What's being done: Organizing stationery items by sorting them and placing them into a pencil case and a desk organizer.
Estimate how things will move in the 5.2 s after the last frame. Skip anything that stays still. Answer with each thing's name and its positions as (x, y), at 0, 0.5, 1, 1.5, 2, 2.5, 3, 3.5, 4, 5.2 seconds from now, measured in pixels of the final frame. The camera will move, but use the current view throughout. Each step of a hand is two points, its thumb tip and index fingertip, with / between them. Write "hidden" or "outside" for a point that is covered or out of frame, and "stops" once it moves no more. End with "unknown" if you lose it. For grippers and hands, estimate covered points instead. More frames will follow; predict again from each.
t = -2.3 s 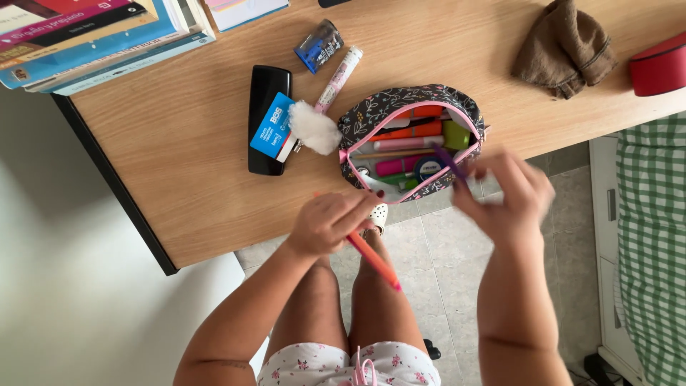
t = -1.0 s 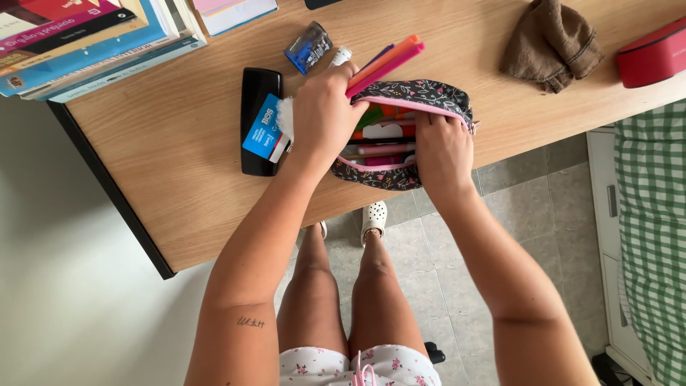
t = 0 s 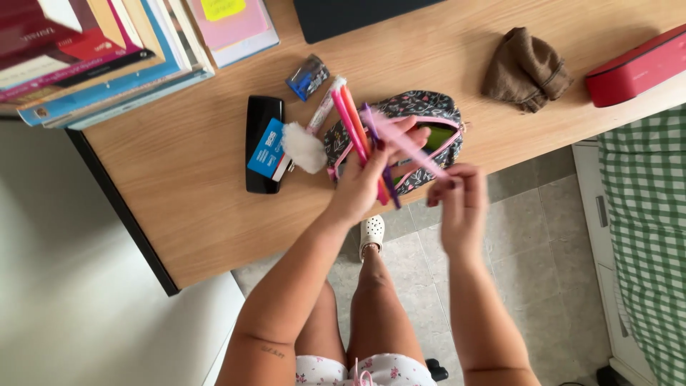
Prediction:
bunch of pink, purple and orange pens: (362, 142) (386, 129) (389, 129) (428, 118) (468, 121) (468, 117) (456, 102) (415, 96) (440, 114) (500, 151)
pair of gray fineliners with orange and teal caps: hidden hidden hidden hidden hidden hidden outside (536, 67) (676, 16) (676, 16)
left hand: (386, 142)/(413, 120) (425, 140)/(422, 162) (412, 153)/(409, 152) (447, 147)/(441, 151) (485, 146)/(474, 153) (490, 147)/(482, 155) (487, 136)/(480, 145) (451, 129)/(448, 134) (463, 150)/(461, 155) (559, 138)/(543, 141)
right hand: (457, 177)/(446, 174) (469, 152)/(434, 135) outside outside (579, 63)/(595, 55) (639, 19)/(653, 11) outside (492, 119)/(495, 112) (520, 128)/(511, 110) (490, 161)/(488, 154)

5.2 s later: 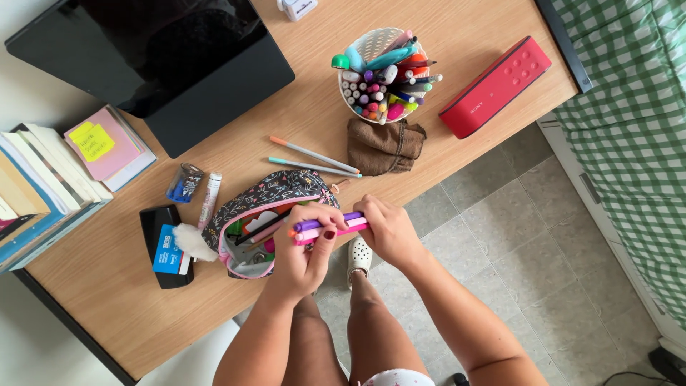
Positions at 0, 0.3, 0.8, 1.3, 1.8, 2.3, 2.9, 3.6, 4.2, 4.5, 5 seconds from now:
bunch of pink, purple and orange pens: (330, 226) (335, 225) (332, 214) (298, 201) (286, 192) (360, 140) (343, 140) (314, 141) (344, 160) (352, 144) (370, 130)
white perforated pen holder: (384, 75) (384, 75) (384, 75) (384, 75) (379, 114) (381, 90) (387, 70) stops
left hand: (336, 227)/(333, 227) (329, 215)/(324, 207) (318, 209)/(308, 213) (246, 222)/(230, 228) (239, 233)/(219, 239) (344, 171)/(334, 173) (409, 84)/(419, 70) (301, 154)/(299, 142) (303, 174)/(302, 174) (335, 146)/(331, 144) (371, 127)/(367, 119)
right hand: (350, 223)/(352, 213) (353, 221)/(357, 211) (354, 213)/(359, 193) (364, 123)/(446, 62) (362, 148)/(421, 101) (360, 128)/(424, 70) (401, 121)/(436, 61) (397, 39)/(393, 26) (393, 137)/(391, 126) (393, 127)/(391, 106) (388, 121)/(384, 112)

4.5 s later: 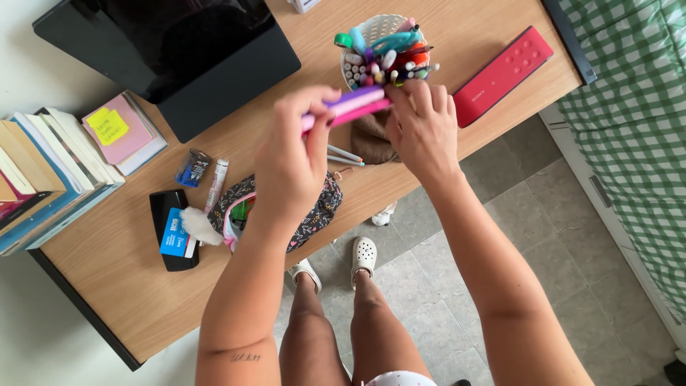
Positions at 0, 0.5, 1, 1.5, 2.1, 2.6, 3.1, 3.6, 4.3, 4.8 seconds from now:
floral pencil case with pink zipper: (279, 209) (279, 209) (279, 209) (279, 209) (279, 209) (279, 209) (267, 210) stops
bunch of pink, purple and orange pens: (346, 108) (364, 96) (326, 101) (171, 131) (202, 166) (176, 183) (155, 219) (133, 246) (137, 243) (224, 182)
yellow highlighter: hidden hidden hidden (475, 113) (420, 130) (420, 104) (432, 110) stops
pastel pink highlighter: hidden hidden hidden hidden hidden hidden hidden hidden (365, 175) (415, 110)
left hand: (331, 110)/(327, 109) (365, 94)/(361, 86) (318, 114)/(314, 104) (125, 160)/(134, 157) (166, 182)/(161, 180) (131, 207)/(128, 201) (119, 249)/(120, 246) (101, 280)/(103, 273) (96, 279)/(97, 270) (181, 209)/(177, 202)
right hand: (393, 109)/(391, 88) (388, 102)/(384, 93) (369, 86)/(389, 88) (501, 138)/(496, 125) (409, 100)/(414, 101) (410, 130)/(406, 125) (301, 238)/(294, 233) (275, 223)/(274, 217) (372, 190)/(367, 173) (420, 138)/(421, 111)

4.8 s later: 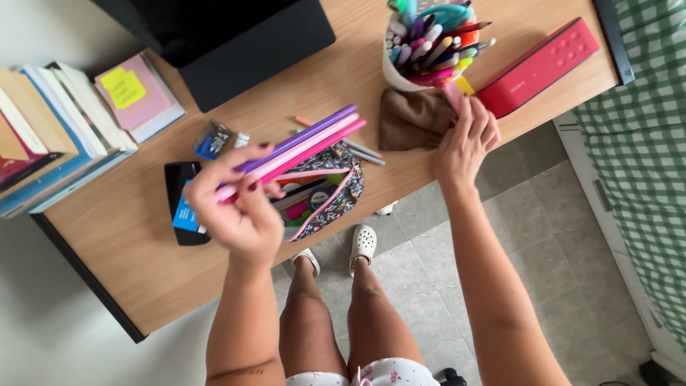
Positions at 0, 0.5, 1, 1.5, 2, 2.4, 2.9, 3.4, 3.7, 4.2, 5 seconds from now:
floral pencil case with pink zipper: (314, 193) (314, 193) (314, 193) (314, 193) (314, 193) (314, 193) (314, 193) (314, 193) (302, 190) (299, 198) (315, 189)
bunch of pink, purple and orange pens: (292, 152) (421, 57) (434, 29) (428, 21) hidden hidden hidden hidden hidden hidden hidden
orange highlighter: hidden hidden hidden hidden hidden hidden hidden hidden hidden (264, 209) (232, 205)
left hand: (251, 177)/(240, 169) (404, 46)/(399, 43) (427, 30)/(421, 20) (412, 62)/(434, 28) (448, 106)/(452, 37) (445, 69)/(465, 39) (418, 34)/(432, 21) (285, 174)/(286, 183) (284, 189)/(289, 176) (270, 206)/(263, 193) (241, 217)/(252, 199)
right hand: (456, 127)/(461, 100) (447, 127)/(458, 112) (459, 122)/(457, 117) (457, 123)/(458, 119) (455, 124)/(459, 120) (454, 125)/(460, 120) (454, 126)/(461, 121) (457, 128)/(460, 130) (382, 186)/(381, 191) (323, 220)/(317, 179) (307, 220)/(301, 211)

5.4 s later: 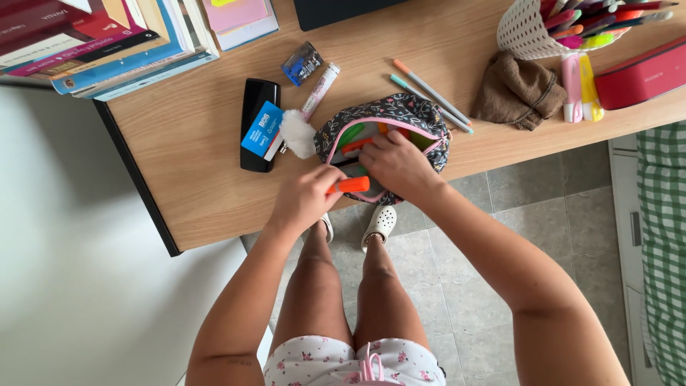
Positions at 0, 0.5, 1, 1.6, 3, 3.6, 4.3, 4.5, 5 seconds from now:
orange highlighter: (346, 187) (372, 146) (429, 87) (497, 17) outside outside outside stops
green pen: hidden (445, 132) (506, 100) (660, 90) outside (598, 33) (606, 17) stops
magenta highlighter: hidden (425, 157) (498, 113) (574, 16) (583, 5) stops
left hand: (342, 183)/(343, 180) (394, 157)/(397, 156) (480, 109)/(469, 98) (549, 26)/(543, 6) outside outside (586, 14)/outside (471, 29)/outside (358, 137)/(372, 138)
right hand: (364, 164)/(369, 160) (499, 102)/(468, 102) (571, 98)/(548, 95) (629, 136)/(619, 128) (656, 18)/outside (581, 43)/(604, 14) (541, 71)/(675, 29) (562, 92)/(661, 58) (455, 129)/(466, 113)

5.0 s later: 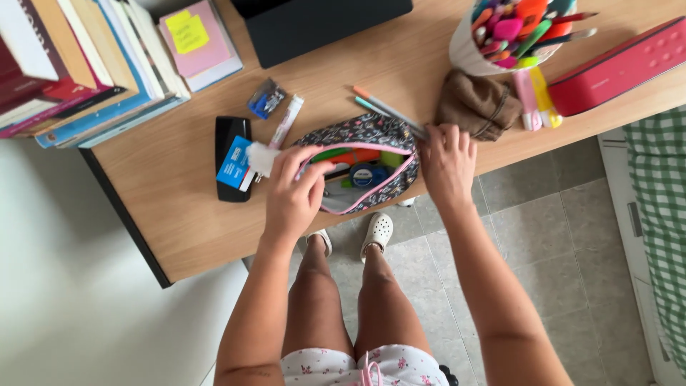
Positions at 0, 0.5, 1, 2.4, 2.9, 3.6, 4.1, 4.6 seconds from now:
floral pencil case with pink zipper: (357, 164) (351, 173) (350, 170) (350, 174) (347, 173) (344, 175) (355, 175) (351, 171)
pair of gray fineliners with orange and teal caps: (389, 115) (414, 116) (341, 186) (341, 196) (341, 196) (341, 196) hidden hidden
yellow highlighter: (546, 96) (546, 96) (546, 96) hidden (352, 185) (369, 162) stops
pastel pink highlighter: (527, 100) (527, 100) (527, 100) (533, 88) (348, 176) hidden hidden hidden
white and pink patterned tube: (285, 122) (285, 122) (285, 122) (285, 122) (285, 122) (190, 131) (379, 176) (361, 194)
white cotton wad: (263, 159) (263, 159) (263, 159) (263, 159) (284, 157) (234, 142) (351, 183) (337, 191)
blue and white card: (237, 164) (237, 164) (237, 164) (231, 160) (251, 140) (266, 120) (345, 113) (345, 113)
left hand: (318, 165)/(332, 165) (296, 178)/(303, 165) (345, 217)/(312, 150) (248, 174)/(231, 165) (284, 164)/(262, 142) (237, 138)/(238, 124) (338, 187)/(348, 170) (250, 163)/(209, 130)
right hand: (422, 145)/(429, 129) (443, 155)/(450, 151) (396, 190)/(386, 176) (534, 130)/(541, 115) (382, 191)/(375, 174) (377, 204)/(381, 184) (386, 208)/(393, 202) (385, 207)/(395, 202)

